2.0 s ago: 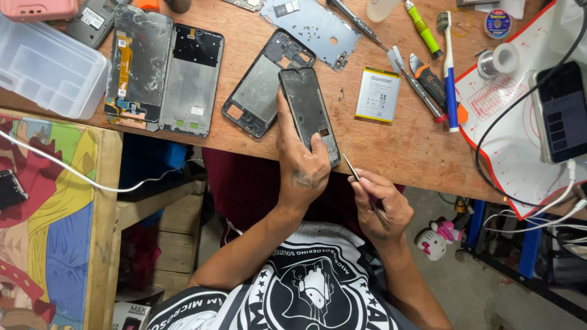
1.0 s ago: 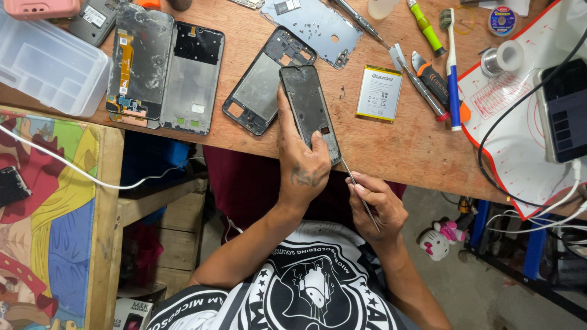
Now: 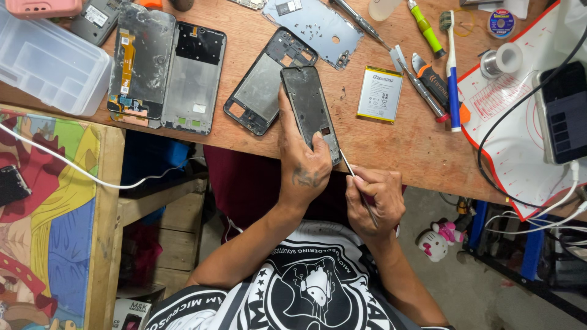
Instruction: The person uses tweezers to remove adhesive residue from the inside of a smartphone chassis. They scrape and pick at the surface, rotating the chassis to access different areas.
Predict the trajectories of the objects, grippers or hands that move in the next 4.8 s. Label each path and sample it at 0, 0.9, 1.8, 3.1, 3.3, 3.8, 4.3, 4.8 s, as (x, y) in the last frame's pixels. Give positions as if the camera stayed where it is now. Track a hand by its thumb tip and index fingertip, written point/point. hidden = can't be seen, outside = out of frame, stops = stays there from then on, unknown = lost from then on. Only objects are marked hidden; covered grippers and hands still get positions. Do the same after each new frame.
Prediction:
metal tweezers: (360, 189) (365, 188) (362, 178) (355, 173) (362, 192) (354, 179) (358, 188) (359, 193)
right hand: (348, 175)/(357, 183) (354, 175)/(364, 182) (353, 165)/(360, 172) (346, 164)/(354, 168) (351, 181)/(360, 186) (346, 169)/(353, 175) (349, 176)/(357, 184) (349, 181)/(357, 191)

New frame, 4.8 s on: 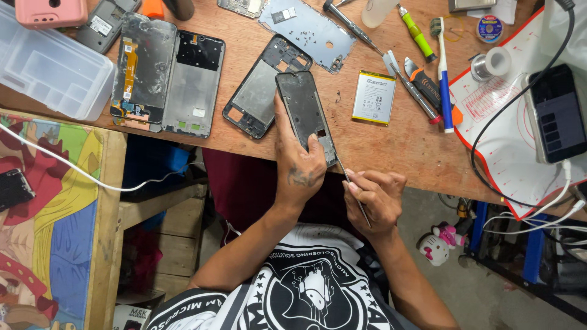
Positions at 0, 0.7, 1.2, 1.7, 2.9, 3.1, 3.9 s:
metal tweezers: (353, 191) (349, 187) (392, 168) (377, 144) (383, 149) (381, 149) (375, 149)
right hand: (343, 180)/(351, 188) (339, 180)/(346, 183) (370, 156)/(371, 149) (336, 150)/(347, 144) (344, 156)/(358, 157) stops

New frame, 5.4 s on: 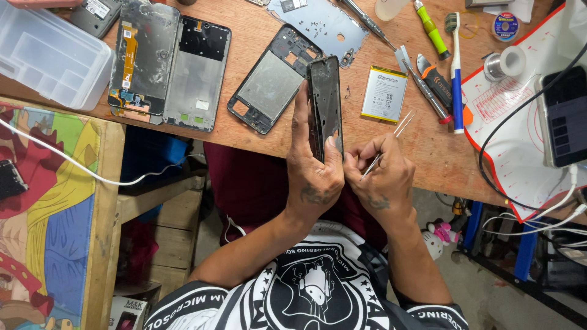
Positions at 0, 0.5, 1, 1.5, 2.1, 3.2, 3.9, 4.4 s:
dark smartphone chassis: (326, 110) (320, 107) (316, 109) (322, 107) (319, 111) (325, 163) (318, 155) (311, 156)
metal tweezers: (387, 145) (387, 147) (392, 145) (385, 147) (392, 143) (394, 138) (381, 168) (363, 173)
left hand: (328, 140)/(303, 84) (323, 139)/(293, 86) (320, 143)/(287, 84) (323, 141)/(296, 82) (320, 139)/(289, 78) (339, 210)/(336, 123) (340, 176)/(318, 118) (345, 172)/(305, 103)
right hand: (348, 151)/(368, 154) (351, 160)/(372, 154) (352, 151)/(370, 153) (348, 156)/(366, 153) (353, 163)/(378, 156) (377, 132)/(369, 125) (366, 163)/(369, 144) (352, 159)/(350, 144)

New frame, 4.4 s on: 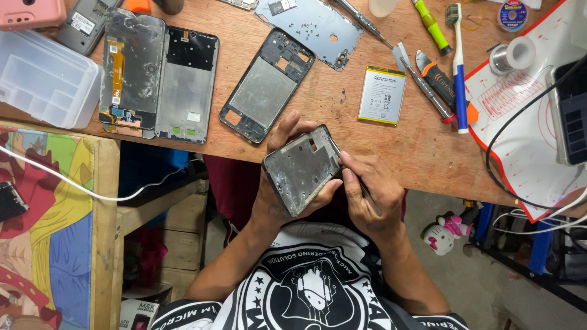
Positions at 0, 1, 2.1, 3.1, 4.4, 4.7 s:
dark smartphone chassis: (304, 170) (294, 167) stops
metal tweezers: (360, 182) (369, 192) (359, 180) (368, 187) (361, 181) (366, 195)
left hand: (340, 183)/(294, 116) (328, 179)/(302, 134) (326, 178)/(301, 136) stops
right hand: (347, 168)/(345, 153) (365, 181)/(364, 177) (354, 166)/(353, 162) (363, 174)/(361, 171) (355, 168)/(353, 163) (361, 181)/(358, 177)

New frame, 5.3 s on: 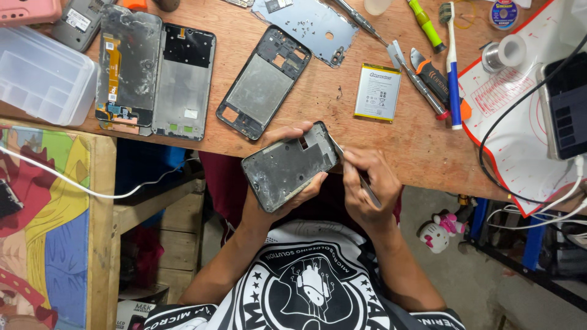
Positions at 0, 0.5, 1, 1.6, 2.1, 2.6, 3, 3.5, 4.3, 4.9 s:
dark smartphone chassis: (290, 166) (292, 167) (291, 165) (295, 181) (307, 192) (302, 188) (298, 185) (299, 189) (314, 203) (303, 187)
metal tweezers: (356, 172) (358, 171) (359, 165) (366, 142) (375, 150) (366, 155) (373, 154) (369, 146) (370, 145) (361, 146)
left hand: (324, 177)/(299, 134) (324, 178)/(301, 134) (323, 177)/(300, 134) (335, 193)/(308, 145) (340, 206)/(324, 156) (335, 205)/(317, 151) (331, 201)/(310, 147) (335, 205)/(313, 152) (339, 209)/(332, 164) (336, 200)/(317, 148)
right hand: (350, 159)/(350, 155) (350, 156)/(348, 150) (348, 153)/(348, 146) (341, 147)/(348, 139) (348, 150)/(359, 146) (344, 149)/(358, 151) (349, 146)/(363, 146) (341, 147)/(357, 141) (347, 146)/(359, 142) (339, 143)/(356, 144)

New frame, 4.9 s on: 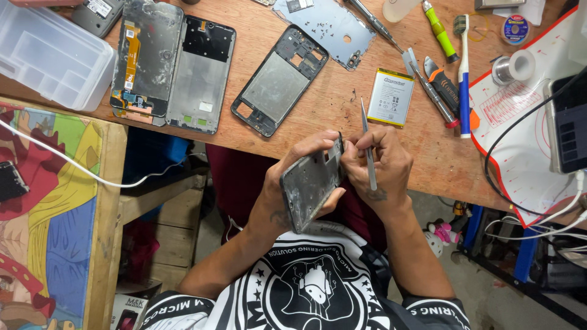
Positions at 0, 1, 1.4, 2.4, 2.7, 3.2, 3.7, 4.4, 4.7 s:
dark smartphone chassis: (313, 182) (297, 164) (311, 178) (326, 176) (308, 158) (298, 168) stops
metal tweezers: (369, 146) (368, 164) (371, 173) (382, 194) (390, 181) (364, 182) (361, 177) (361, 174) (359, 171)
left hand: (344, 196)/(329, 143) (331, 179)/(310, 129) (341, 206)/(328, 150) (355, 206)/(351, 152) (344, 173)/(316, 123) (331, 184)/(309, 137) stops
right hand: (347, 142)/(364, 143) (370, 165)/(370, 143) (365, 174)/(366, 162) (368, 178)/(365, 167) (381, 175)/(379, 161) (355, 168)/(364, 171) (350, 162)/(358, 166) (350, 158)/(356, 163) (348, 155)/(353, 159)

